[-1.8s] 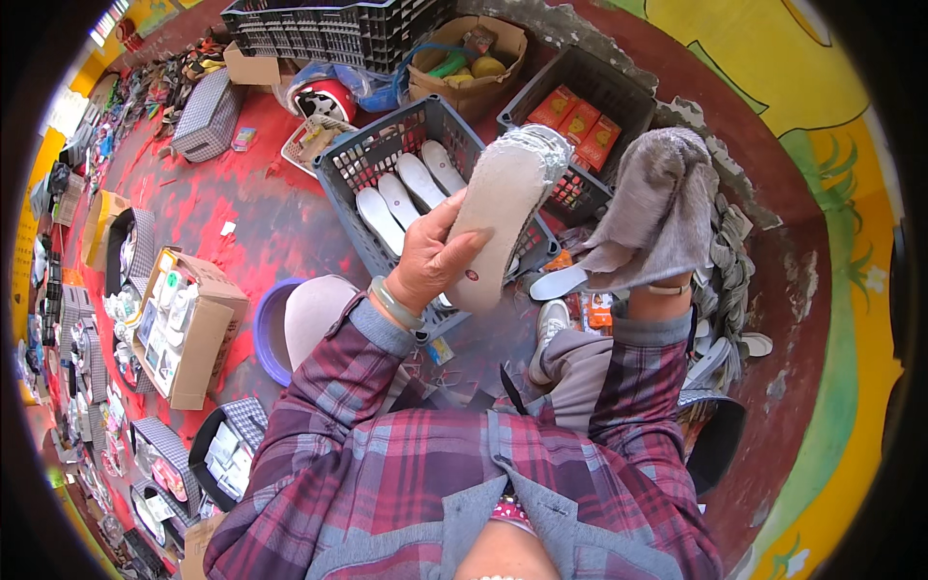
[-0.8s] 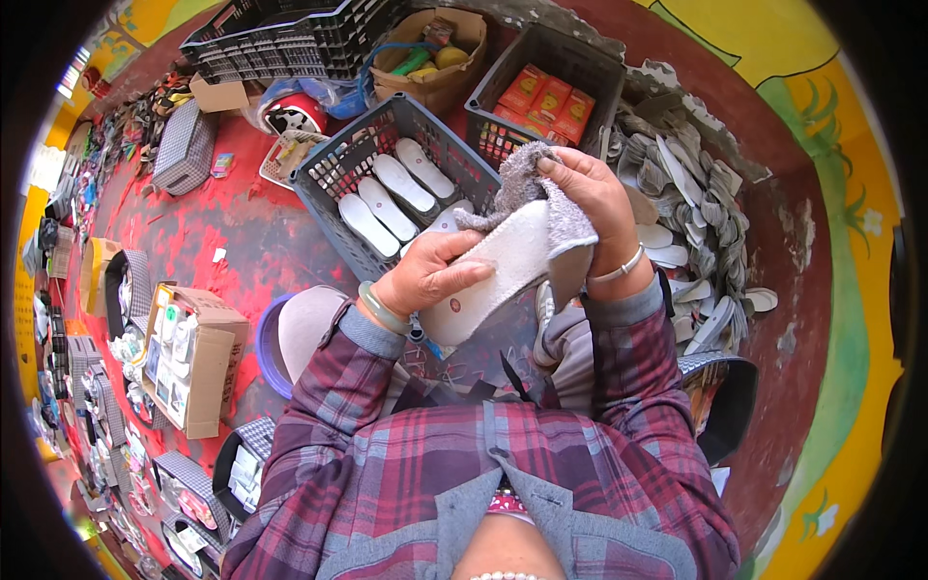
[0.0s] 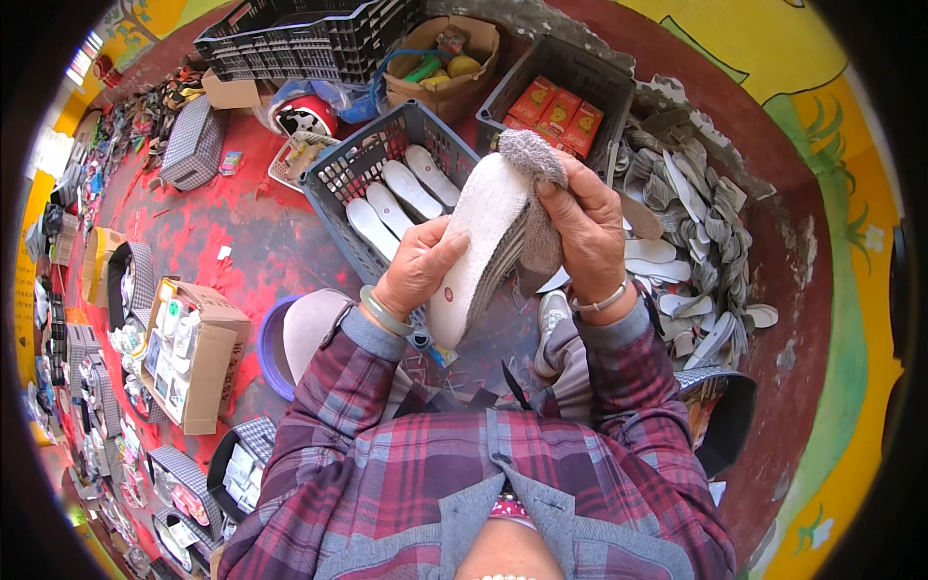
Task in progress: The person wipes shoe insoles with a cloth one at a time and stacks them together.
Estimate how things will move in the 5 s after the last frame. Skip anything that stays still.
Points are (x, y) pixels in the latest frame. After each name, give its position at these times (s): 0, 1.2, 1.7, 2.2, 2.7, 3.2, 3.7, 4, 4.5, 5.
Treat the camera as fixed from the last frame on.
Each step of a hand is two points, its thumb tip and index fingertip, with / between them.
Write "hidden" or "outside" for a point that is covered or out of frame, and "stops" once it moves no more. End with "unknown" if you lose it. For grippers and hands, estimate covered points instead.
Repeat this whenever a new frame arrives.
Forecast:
stack of white insoles: (481, 246) (487, 244) (475, 238) (418, 198) (384, 188) (412, 179) (388, 211) (399, 213) (400, 218) (395, 210)
gray wiping cloth: (536, 196) (547, 193) (524, 186) (435, 227) (501, 278) (483, 292) (471, 305) (483, 294) stops
left hand: (460, 237)/(485, 226) (456, 215)/(489, 219) (449, 207)/(481, 211) (379, 179)/(413, 164) (340, 178)/(362, 163) (341, 184)/(398, 146) (352, 175)/(386, 166) (354, 174)/(390, 171) (364, 177)/(394, 178) (357, 173)/(391, 177)
right hand: (541, 183)/(532, 152) (560, 156)/(557, 137) (532, 161)/(531, 119) (464, 250)/(424, 220) (489, 229)/(478, 225) (482, 216)/(451, 215) (462, 229)/(432, 238) (448, 268)/(448, 199) (441, 287)/(439, 205) (450, 261)/(444, 216)

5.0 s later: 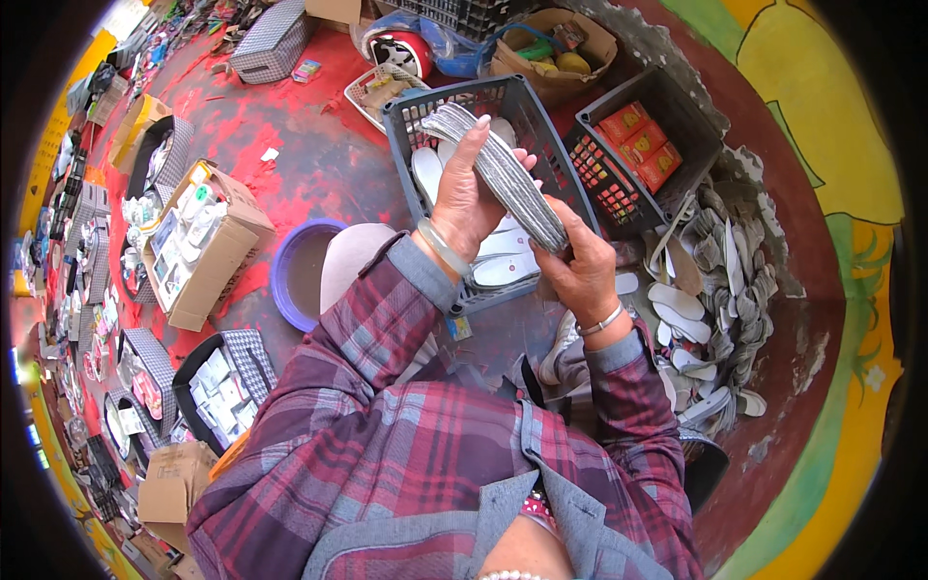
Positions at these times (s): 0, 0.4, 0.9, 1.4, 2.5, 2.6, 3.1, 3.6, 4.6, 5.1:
stack of white insoles: (500, 174) (497, 177) (484, 171) (554, 215) (555, 259) (561, 256) (559, 223) (521, 216) (503, 185) (472, 171)
gray wiping cloth: (550, 284) (559, 289) (573, 295) (635, 218) (620, 282) (632, 260) (618, 179) (566, 174) (529, 246) (564, 269)
left hand: (479, 122)/(502, 140) (477, 120)/(499, 131) (492, 131)/(492, 130) (575, 239)/(569, 186) (566, 271)/(586, 237) (565, 266)/(580, 225) (571, 254)/(567, 202) (565, 207)/(565, 178) (469, 117)/(514, 124) (418, 103)/(474, 111)
right hand: (534, 245)/(548, 200) (545, 255)/(545, 210) (559, 253)/(567, 207) (685, 184)/(667, 162) (611, 207)/(600, 215) (650, 198)/(635, 194) (621, 196)/(627, 166) (579, 217)/(578, 188) (562, 282)/(530, 262) (601, 215)/(572, 236)

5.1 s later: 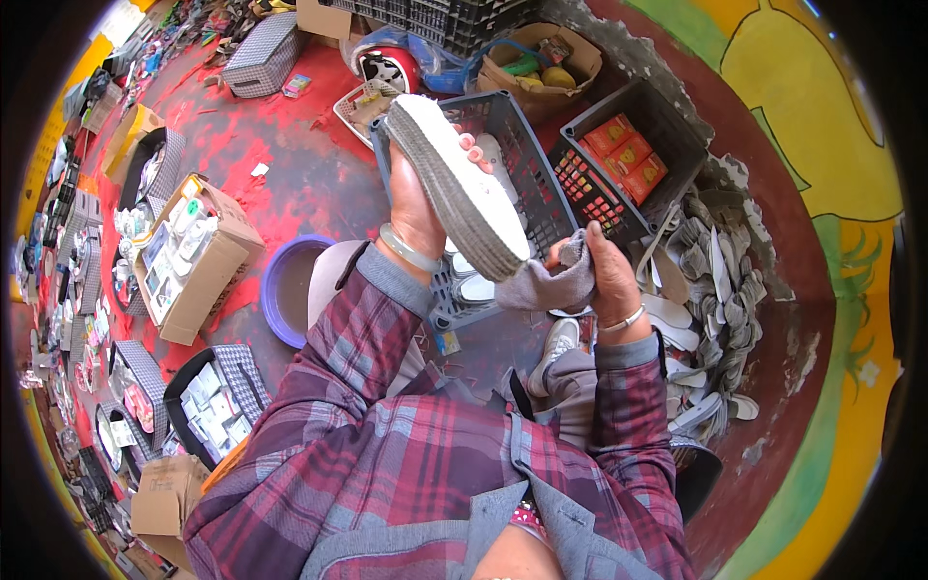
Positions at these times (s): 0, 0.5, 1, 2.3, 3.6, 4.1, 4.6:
stack of white insoles: (457, 188) (452, 176) (489, 164) (516, 203) (497, 184) (466, 165) (466, 174)
gray wiping cloth: (548, 283) (500, 319) (539, 292) (543, 235) (527, 232) (542, 260) (518, 190)
left hand: (405, 122)/(460, 129) (399, 116)/(468, 112) (451, 136)/(482, 134) (491, 163)/(529, 172) (469, 150)/(502, 150) (420, 146)/(455, 135) (436, 162)/(473, 153)
right hand: (583, 229)/(555, 250) (514, 259)/(491, 244) (529, 261)/(530, 231) (544, 254)/(532, 227) (531, 252)/(523, 231) (555, 257)/(547, 239) (499, 261)/(488, 243)

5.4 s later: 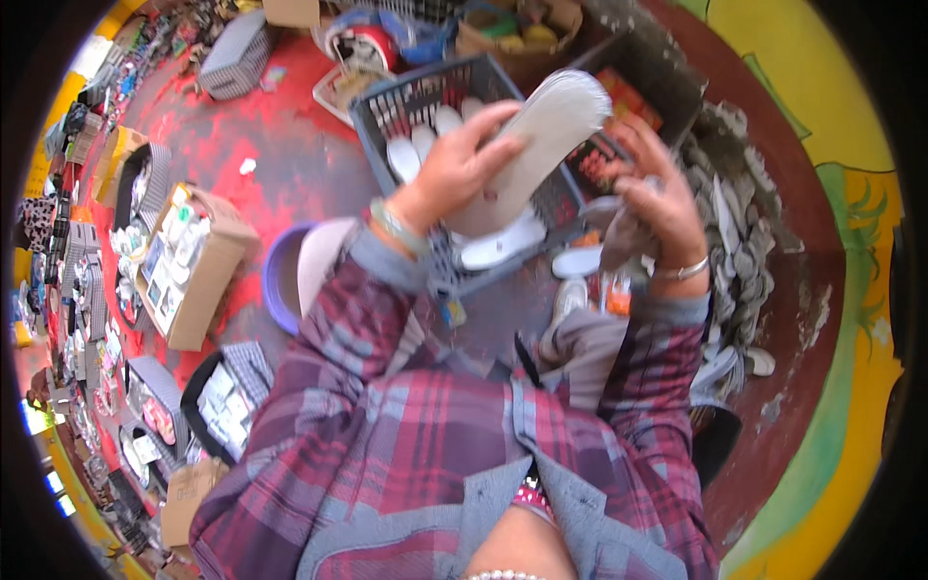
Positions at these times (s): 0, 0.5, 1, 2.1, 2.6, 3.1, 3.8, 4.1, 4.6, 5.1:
stack of white insoles: (529, 149) (537, 198) (491, 170) (442, 104) (525, 152) (471, 158) (509, 127) (450, 228) (445, 260) (441, 258)
gray wiping cloth: (628, 236) (618, 262) (576, 244) (491, 239) hidden hidden (336, 96) (337, 105) (345, 95) (364, 97)
left hand: (513, 140)/(518, 114) (527, 199)/(555, 174) (470, 177)/(466, 142) (457, 110)/(445, 85) (527, 184)/(533, 142) (476, 158)/(498, 150) (313, 87)/(330, 85) (309, 93)/(324, 88) (319, 93)/(340, 88) (334, 90)/(357, 89)
right hand: (623, 186)/(623, 125) (575, 221)/(570, 188) (556, 205)/(556, 178) (488, 175)/(473, 169) (586, 124)/(528, 109) (550, 159)/(533, 111) (513, 148)/(511, 148) (457, 230)/(460, 235) (448, 262)/(454, 269) (444, 261)/(459, 260)

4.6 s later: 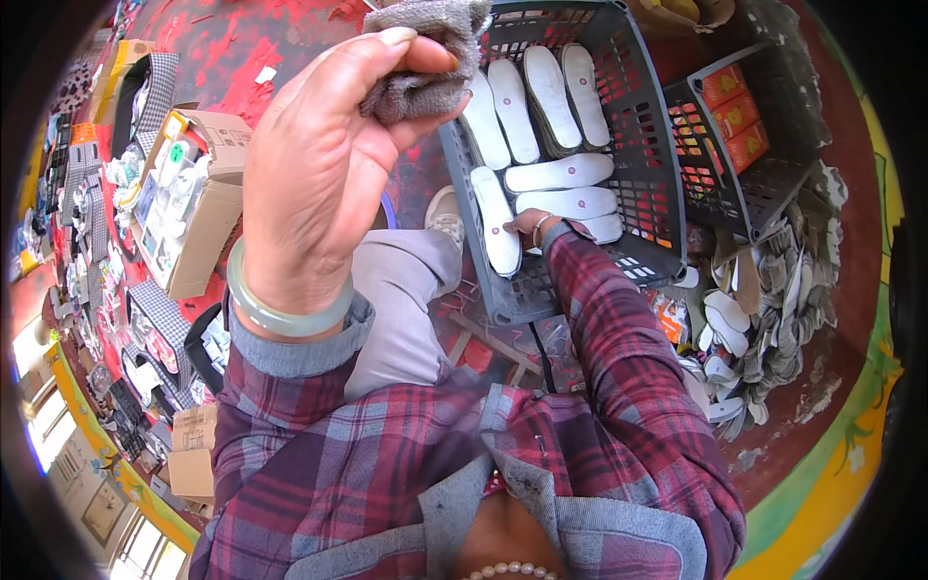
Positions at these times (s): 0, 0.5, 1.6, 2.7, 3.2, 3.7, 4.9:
gray wiping cloth: (423, 61) (472, 85) (538, 115) (527, 90) (536, 90) (514, 83) (726, 443)
left hand: (361, 49)/(412, 42) (399, 53)/(458, 60) (487, 78)/(528, 119) (468, 85)/(512, 112) (453, 82)/(501, 114) (438, 66)/(486, 79) (645, 258)/(643, 251)
right hand: (500, 226)/(503, 232) (495, 225)/(512, 224) (515, 258)/(503, 247) (497, 226)/(487, 197) (490, 205)/(476, 181) (492, 228)/(480, 203) (754, 433)/(755, 429)

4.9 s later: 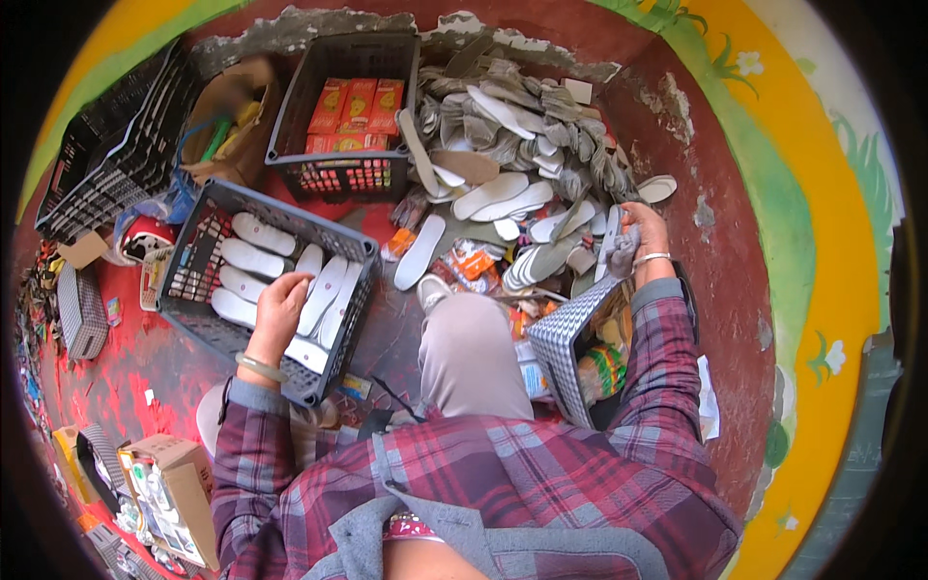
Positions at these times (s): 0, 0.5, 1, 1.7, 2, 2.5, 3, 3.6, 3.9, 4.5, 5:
gray wiping cloth: (622, 249) hidden hidden (532, 213) (532, 224) (521, 214) (380, 351) (360, 337) (351, 330) (334, 317) hidden
tied bundle of white insoles: hidden (569, 116) (534, 105) (530, 152) (519, 175) (509, 177) (316, 314) (306, 336) (317, 336) (308, 344) (313, 354)
left hand: (305, 283)/(311, 279) (312, 292)/(313, 290) (318, 296)/(319, 293) (327, 298)/(328, 291) (320, 302)/(322, 295) (329, 295)/(331, 288) (301, 322)/(302, 277) (307, 344)/(275, 311) (318, 339)/(295, 310) (290, 337)/(301, 307) (291, 344)/(310, 313)
right hand: (628, 210)/(625, 206) (586, 134)/(611, 113) (536, 116)/(563, 93) (532, 218)/(536, 176) (521, 195)/(542, 183) (515, 177)/(512, 183) (326, 322)/(322, 309) (303, 306)/(304, 298) (316, 283)/(318, 279) (309, 287)/(308, 278) (325, 267)/(326, 261)

